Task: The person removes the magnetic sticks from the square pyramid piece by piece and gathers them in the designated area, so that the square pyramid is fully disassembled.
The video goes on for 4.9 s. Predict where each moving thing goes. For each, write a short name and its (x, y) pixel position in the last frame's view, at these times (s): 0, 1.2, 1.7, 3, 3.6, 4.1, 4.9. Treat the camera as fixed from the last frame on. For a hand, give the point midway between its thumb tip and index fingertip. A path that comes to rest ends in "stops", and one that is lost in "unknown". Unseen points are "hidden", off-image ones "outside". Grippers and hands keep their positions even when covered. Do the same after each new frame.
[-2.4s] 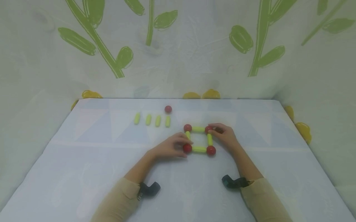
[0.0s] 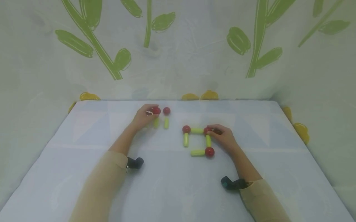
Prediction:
left hand: (157, 110) (156, 109) (157, 109) (157, 109) (157, 109) (156, 108) (187, 127)

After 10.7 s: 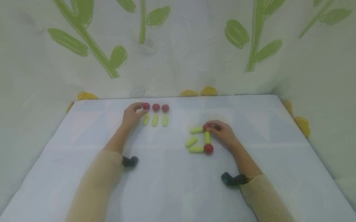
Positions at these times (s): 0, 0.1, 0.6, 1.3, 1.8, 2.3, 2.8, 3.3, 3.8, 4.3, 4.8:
yellow-green magnetic stick: (191, 142) (191, 142) (191, 142) (191, 142) (192, 144) (188, 147) (181, 148) (169, 143) (164, 139) stops
left hand: (144, 106) (145, 108) (161, 117) (189, 139) (193, 147) (189, 149) (183, 150) (171, 144) (165, 139) (166, 138) (185, 144)

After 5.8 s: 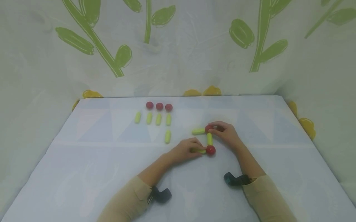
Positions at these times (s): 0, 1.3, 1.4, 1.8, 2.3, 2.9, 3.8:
yellow-green magnetic stick: (200, 150) (195, 153) (194, 154) (193, 156) (187, 146) (164, 137) (156, 134)
left hand: (203, 154) (200, 154) (199, 155) (196, 159) (189, 148) (165, 138) (157, 135)

